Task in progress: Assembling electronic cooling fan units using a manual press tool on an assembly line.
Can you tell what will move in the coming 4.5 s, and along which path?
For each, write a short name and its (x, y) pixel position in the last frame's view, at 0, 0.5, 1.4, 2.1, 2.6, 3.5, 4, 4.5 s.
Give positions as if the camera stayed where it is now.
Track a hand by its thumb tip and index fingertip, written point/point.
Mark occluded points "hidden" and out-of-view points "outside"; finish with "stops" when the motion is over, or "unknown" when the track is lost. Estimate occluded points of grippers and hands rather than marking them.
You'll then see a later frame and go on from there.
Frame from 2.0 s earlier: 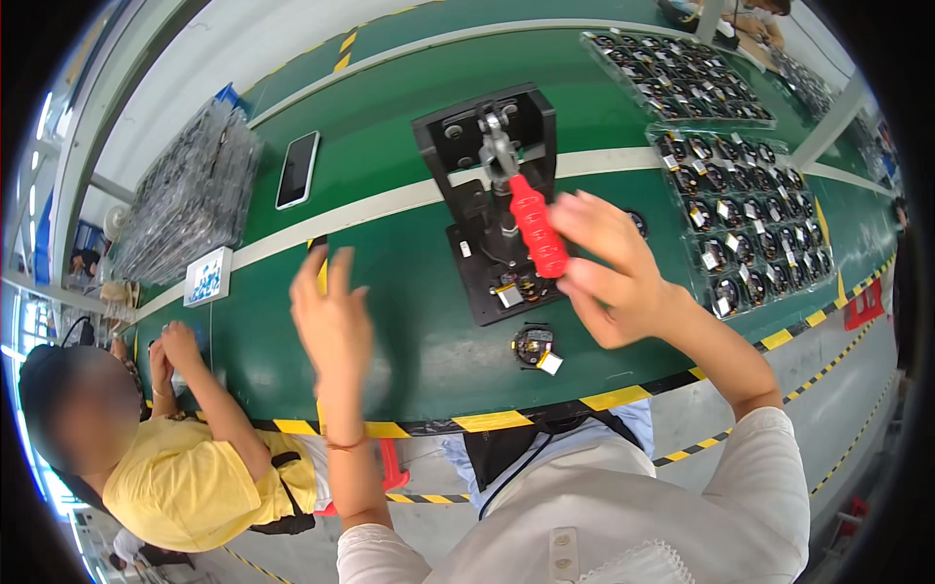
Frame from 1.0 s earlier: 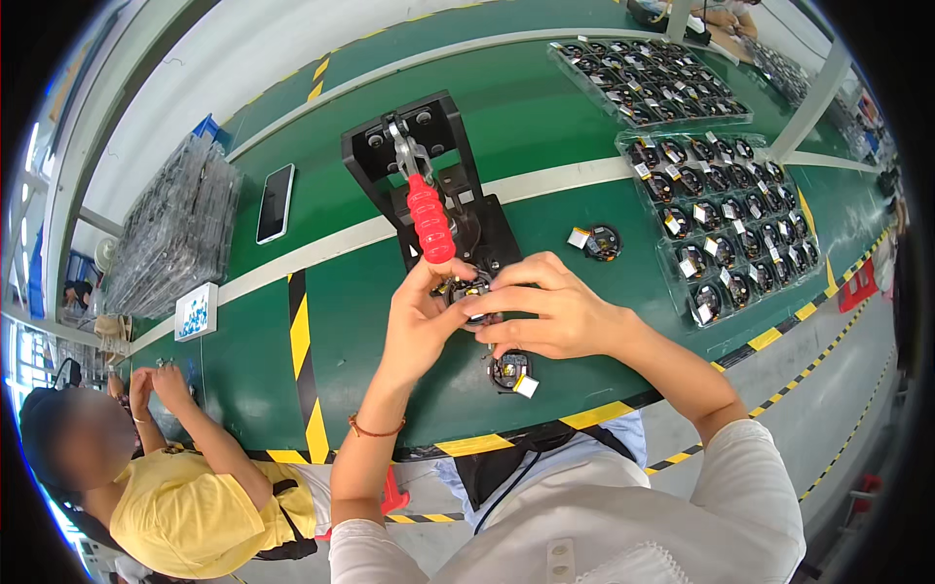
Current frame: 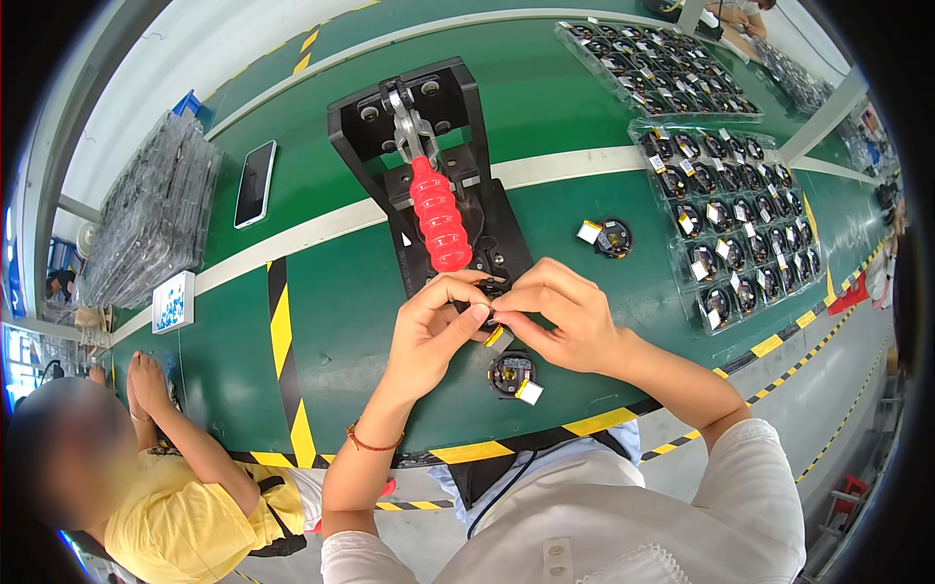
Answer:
red toggle press handle: (438, 216) (438, 216) (438, 216) (438, 216) (440, 212) (375, 42) stops
round black fan unit: (469, 272) (469, 272) (469, 272) (469, 272) (471, 275) (475, 279) (609, 277) hidden
round black fan unit: (485, 307) (481, 306) (475, 311) (471, 319) (439, 306) (383, 321) (454, 319) (476, 286)
left hand: (483, 310)/(486, 307) (480, 302)/(479, 274) (479, 306)/(480, 289) (478, 307)/(480, 296) (444, 298)/(433, 259) (365, 297)/(365, 279) (457, 335)/(467, 292) (487, 298)/(471, 274)
right hand: (500, 318)/(500, 305) (503, 306)/(504, 294) (503, 313)/(498, 305) (500, 320)/(496, 313) (439, 255)/(392, 209) (488, 309)/(469, 257) (611, 303)/(608, 262) (561, 214)/(551, 184)

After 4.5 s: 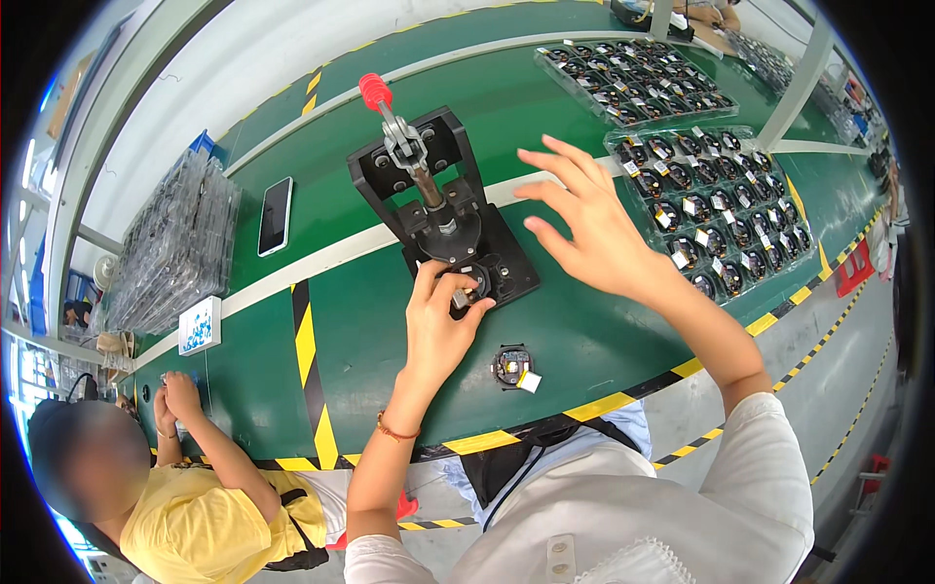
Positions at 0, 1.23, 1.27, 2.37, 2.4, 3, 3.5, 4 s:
red toggle press handle: (375, 92) (366, 92) (366, 93) (453, 242) stops
round black fan unit: hidden (303, 381) (303, 381) (305, 393) (308, 395) (462, 301) (477, 302) (477, 301)
left hand: (487, 304)/(471, 283) (480, 314)/(469, 287) (481, 315)/(469, 288) (306, 395)/(290, 369) (311, 396)/(295, 371) (476, 294)/(466, 276) (478, 307)/(479, 302) (470, 295)/(469, 280)
right hand: (541, 222)/(529, 196) (349, 100)/(358, 106) (349, 100)/(359, 107) (556, 262)/(551, 252) (555, 265)/(550, 257) (499, 337)/(478, 334) (494, 312)/(489, 296) (496, 308)/(497, 293)

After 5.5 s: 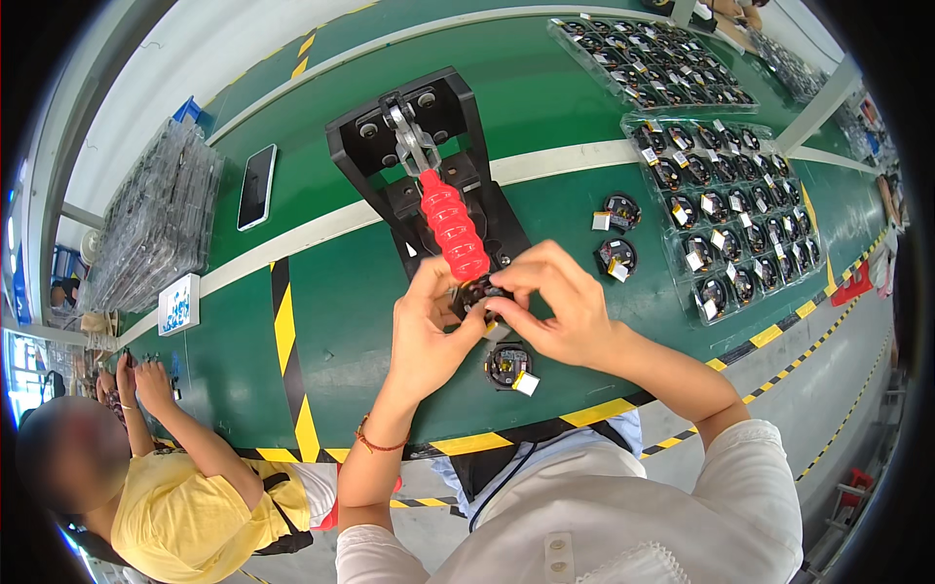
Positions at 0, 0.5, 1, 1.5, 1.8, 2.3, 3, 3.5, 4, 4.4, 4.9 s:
red toggle press handle: (453, 228) (455, 223) (379, 46) (379, 46) (379, 46) (336, 10) (481, 218) (459, 228) stops
round black fan unit: (471, 280) (471, 280) (485, 281) (569, 224) stops
round black fan unit: (478, 302) (391, 278) (416, 314) (463, 277) (484, 275) stops
round black fan unit: (508, 366) (508, 366) (508, 366) (508, 366) (508, 366) (508, 366) (517, 370) (483, 315) (328, 348) (343, 325) (428, 321)
left hand: (480, 301)/(475, 268) (387, 279)/(385, 257) (423, 328)/(408, 295) (469, 299)/(450, 270) (483, 296)/(475, 267) (477, 304)/(469, 278) (522, 386)/(528, 335) (507, 360)/(500, 277) (322, 310)/(320, 313) (307, 304)/(321, 292) (417, 303)/(415, 306)
right hand: (497, 303)/(498, 279) (411, 222)/(416, 180) (497, 307)/(480, 251) (564, 245)/(559, 205) (563, 174)/(558, 126) (307, 45)/(324, 19) (534, 264)/(483, 224) (563, 236)/(548, 216) (530, 330)/(508, 334) (794, 496)/outside unknown

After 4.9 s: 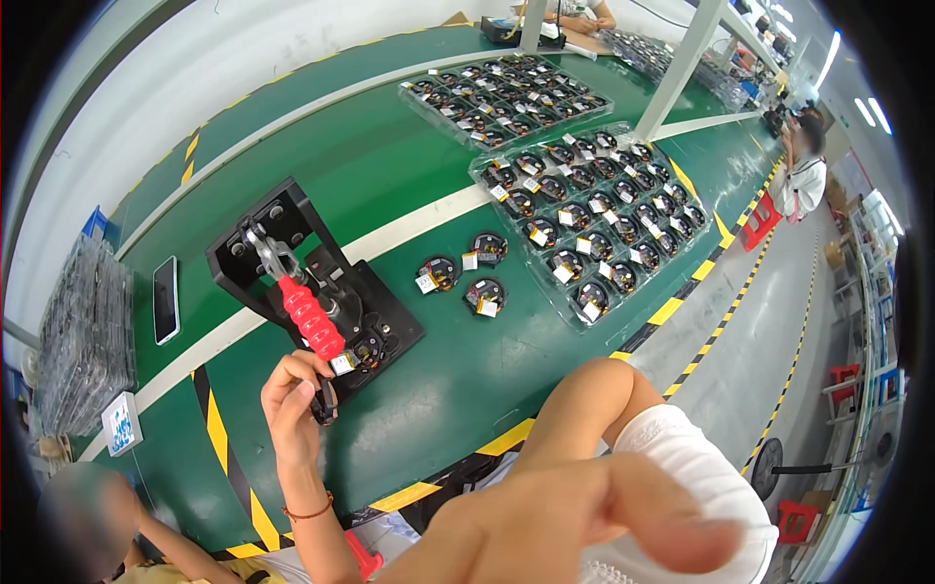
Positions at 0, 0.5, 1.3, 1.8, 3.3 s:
red toggle press handle: (311, 320) (311, 320) (226, 158) (216, 144) (192, 169)
round black fan unit: (362, 350) (362, 350) (362, 350) (359, 356) (486, 315)
round black fan unit: (323, 400) (312, 392) (297, 390) (286, 388) (358, 358)
left hand: (311, 386)/(312, 390) (337, 376)/(313, 372) (363, 401)/(323, 355) (319, 422)/(288, 393) (374, 379)/(352, 359)

